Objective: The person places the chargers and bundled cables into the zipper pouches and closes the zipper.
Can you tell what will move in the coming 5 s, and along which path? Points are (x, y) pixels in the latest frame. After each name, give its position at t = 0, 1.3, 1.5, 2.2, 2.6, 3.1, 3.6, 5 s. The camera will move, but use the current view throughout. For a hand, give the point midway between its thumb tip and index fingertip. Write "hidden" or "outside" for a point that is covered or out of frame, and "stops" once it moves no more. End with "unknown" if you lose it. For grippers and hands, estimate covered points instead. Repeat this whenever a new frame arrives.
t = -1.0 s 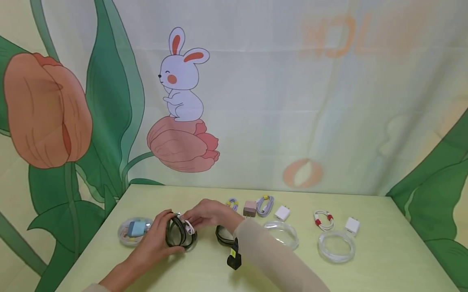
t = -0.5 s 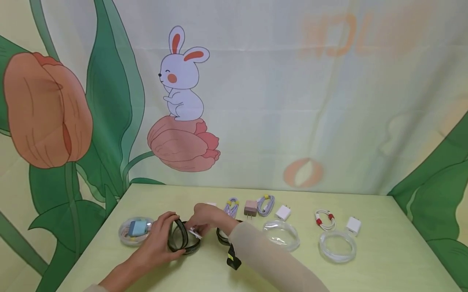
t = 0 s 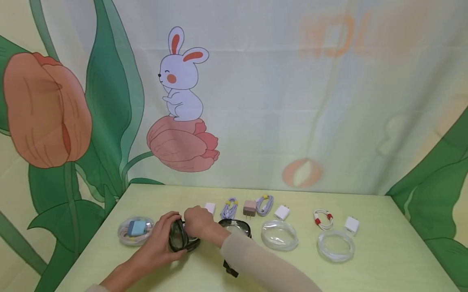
white charger: (210, 209) (210, 209) (210, 209) (208, 210) (206, 211) (203, 213) (202, 213) (192, 222)
right hand: (189, 218) (188, 209) (200, 198) (206, 203) (204, 204) (205, 207) (199, 207) (193, 216)

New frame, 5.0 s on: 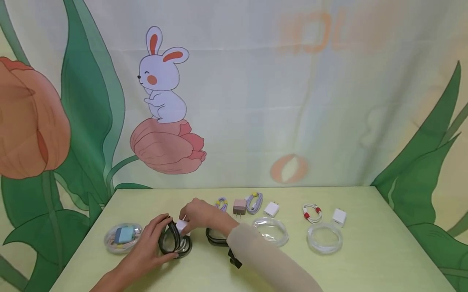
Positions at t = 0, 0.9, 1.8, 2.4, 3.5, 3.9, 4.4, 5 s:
white charger: (181, 225) (173, 238) (175, 240) (175, 240) hidden hidden hidden hidden
right hand: (182, 218) (181, 226) (186, 213) (188, 216) (187, 228) (189, 222) (190, 225) (192, 221)

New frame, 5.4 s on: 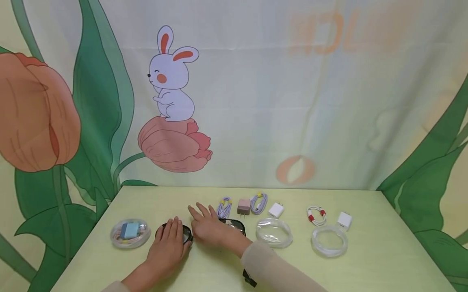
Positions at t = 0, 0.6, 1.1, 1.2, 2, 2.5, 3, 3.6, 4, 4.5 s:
left hand: (186, 222) (184, 225) (185, 227) (186, 228) (180, 228) (184, 225) (187, 223) (187, 226) (185, 224) (206, 220)
right hand: (196, 223) (194, 222) (191, 225) (191, 223) (194, 219) (195, 222) (194, 223) (191, 215) (197, 211) (219, 206)

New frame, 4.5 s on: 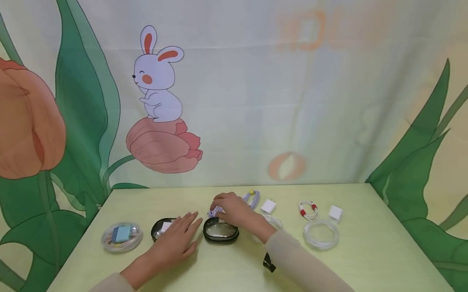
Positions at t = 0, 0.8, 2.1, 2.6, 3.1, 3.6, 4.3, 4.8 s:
purple cable with yellow ties: (215, 210) (215, 210) (215, 210) (217, 205) (215, 207) (214, 208) (212, 200) (219, 193)
left hand: (198, 220) (211, 223) (221, 225) (219, 225) (221, 225) (218, 224) stops
right hand: (211, 205) (232, 203) (222, 195) (218, 193) (212, 200) (213, 201) (214, 197) (216, 190)

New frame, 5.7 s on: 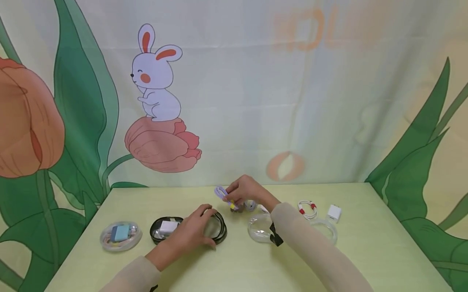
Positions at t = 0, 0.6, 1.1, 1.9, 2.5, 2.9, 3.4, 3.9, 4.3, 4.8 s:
purple cable with yellow ties: (226, 198) (220, 211) (218, 220) (216, 229) stops
pink charger: (238, 207) (238, 207) (238, 207) (238, 207) (238, 207) (238, 207) (235, 204) (232, 206) (232, 205) (222, 210)
right hand: (220, 192) (216, 203) (214, 210) (214, 212) (214, 218) (220, 200) (229, 200) (227, 201) (225, 200) (217, 205)

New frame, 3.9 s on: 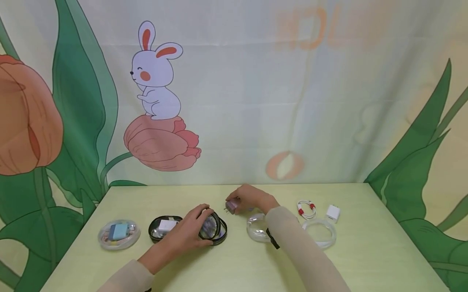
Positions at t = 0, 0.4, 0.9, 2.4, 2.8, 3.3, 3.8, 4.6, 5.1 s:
black-rimmed clear zipper pouch: (212, 228) (213, 228) (212, 228) (212, 229) (213, 229) (207, 225) (207, 223) stops
pink charger: (232, 205) (231, 204) (222, 210) (213, 230) (213, 230) hidden hidden hidden hidden
right hand: (226, 200) (224, 199) (216, 204) (218, 201) (222, 196) (224, 208) (218, 217) (222, 209) (223, 213)

